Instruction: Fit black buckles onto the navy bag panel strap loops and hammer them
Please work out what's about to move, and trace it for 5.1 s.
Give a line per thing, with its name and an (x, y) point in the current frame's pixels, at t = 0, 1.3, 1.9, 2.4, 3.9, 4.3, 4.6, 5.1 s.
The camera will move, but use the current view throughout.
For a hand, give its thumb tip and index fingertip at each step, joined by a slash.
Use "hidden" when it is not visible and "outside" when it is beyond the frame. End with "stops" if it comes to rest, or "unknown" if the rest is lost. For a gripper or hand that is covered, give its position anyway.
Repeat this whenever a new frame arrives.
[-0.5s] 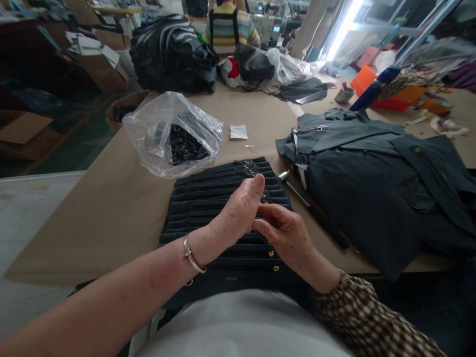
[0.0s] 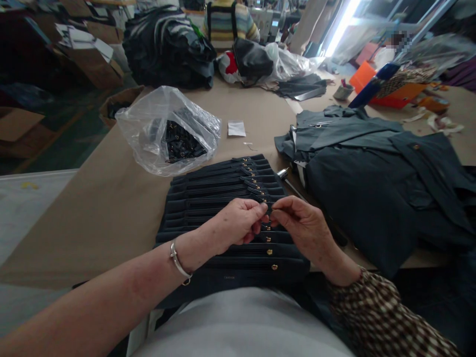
hammer with yellow tip and black grip: (305, 200) (305, 200) (305, 200) (305, 200) (305, 200) (305, 200) (310, 200) (312, 177)
left hand: (269, 204)/(266, 221) (272, 232)/(258, 242) (253, 179)/(263, 198) (286, 211)/(269, 230) (242, 219)/(230, 227) (170, 116)/(172, 124) (215, 122)/(218, 127) (255, 175)/(245, 162)
right hand: (274, 213)/(273, 212) (278, 242)/(274, 246) (248, 233)/(251, 235) (281, 226)/(280, 229) (291, 257)/(289, 261) (323, 235)/(318, 227) (327, 225)/(315, 210) (307, 201)/(298, 194)

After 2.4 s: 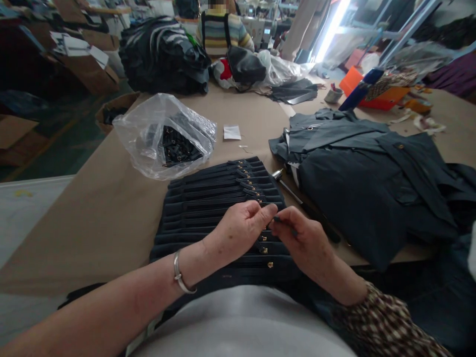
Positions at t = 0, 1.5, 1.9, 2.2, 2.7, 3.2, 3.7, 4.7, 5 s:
hammer with yellow tip and black grip: (303, 204) (303, 204) (303, 204) (302, 201) (301, 178) (276, 175) (265, 180) (289, 187) (286, 197)
left hand: (277, 212)/(262, 231) (237, 222)/(226, 230) (168, 126)/(169, 133) (210, 131)/(213, 135) (251, 179)/(240, 167) (242, 188)/(237, 174) stops
right hand: (274, 227)/(273, 230) (286, 258)/(285, 262) (317, 235)/(312, 228) (321, 226)/(309, 212) (300, 203)/(292, 196) (282, 193)/(275, 182) (279, 197)/(272, 184) (298, 214)/(293, 195) (297, 218)/(290, 204)

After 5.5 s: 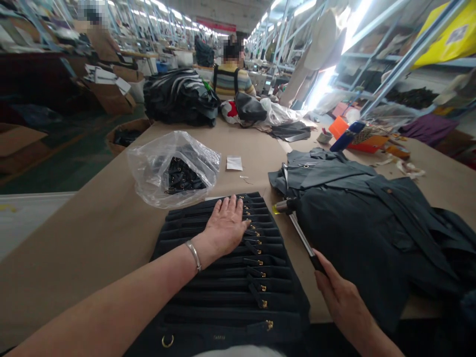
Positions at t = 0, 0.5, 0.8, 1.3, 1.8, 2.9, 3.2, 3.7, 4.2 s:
hammer with yellow tip and black grip: (308, 248) (300, 259) (299, 261) (318, 277) (329, 298) (295, 275) (301, 267) (305, 278) (305, 296)
fanned stack of navy zippered panels: (225, 268) (225, 268) (225, 268) (225, 268) (225, 268) (219, 263) (216, 260) stops
left hand: (248, 223)/(242, 203) (256, 255)/(249, 229) (255, 255)/(249, 231) (254, 255)/(250, 231) (254, 255)/(250, 231) (261, 257)/(252, 231) (254, 262)/(247, 234) stops
right hand: (317, 270)/(311, 250) (310, 283)/(303, 257) (310, 283)/(302, 260) (327, 308)/(320, 275) (329, 326)/(320, 291) (305, 299)/(297, 279) (312, 294)/(305, 269) (316, 308)/(308, 278) (323, 327)/(310, 296)

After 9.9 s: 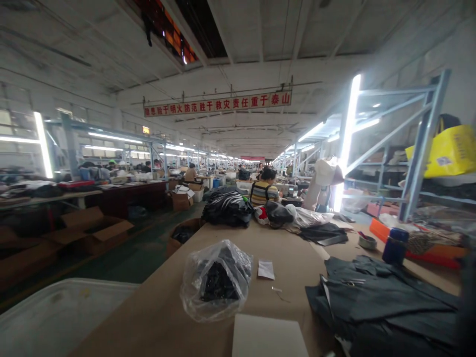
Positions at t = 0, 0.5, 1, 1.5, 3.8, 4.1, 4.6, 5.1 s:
navy bag panel with gold zipper: hidden hidden outside outside hidden (158, 350) outside outside

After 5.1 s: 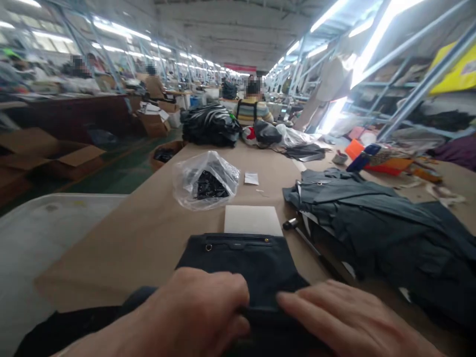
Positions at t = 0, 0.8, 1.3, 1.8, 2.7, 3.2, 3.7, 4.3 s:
navy bag panel with gold zipper: (262, 332) (252, 278) (257, 249) stops
navy bag panel with gold zipper: (357, 213) (357, 213) (357, 213) (338, 196) (355, 227) (357, 221) (272, 297) (243, 284)
left hand: (235, 304)/(231, 315) (251, 254)/(256, 244) (253, 261)/(263, 242) (251, 257)/(262, 239) (252, 258)/(262, 240) (261, 246)/(263, 229) (246, 261)/(241, 272) (232, 235)/(230, 239)
right hand: (304, 316)/(286, 291) (271, 241)/(275, 246) (343, 189)/(324, 185) (333, 189)/(327, 191) (355, 203)/(350, 206) (368, 188)/(366, 188) (303, 268)/(293, 250) (272, 240)/(276, 246)

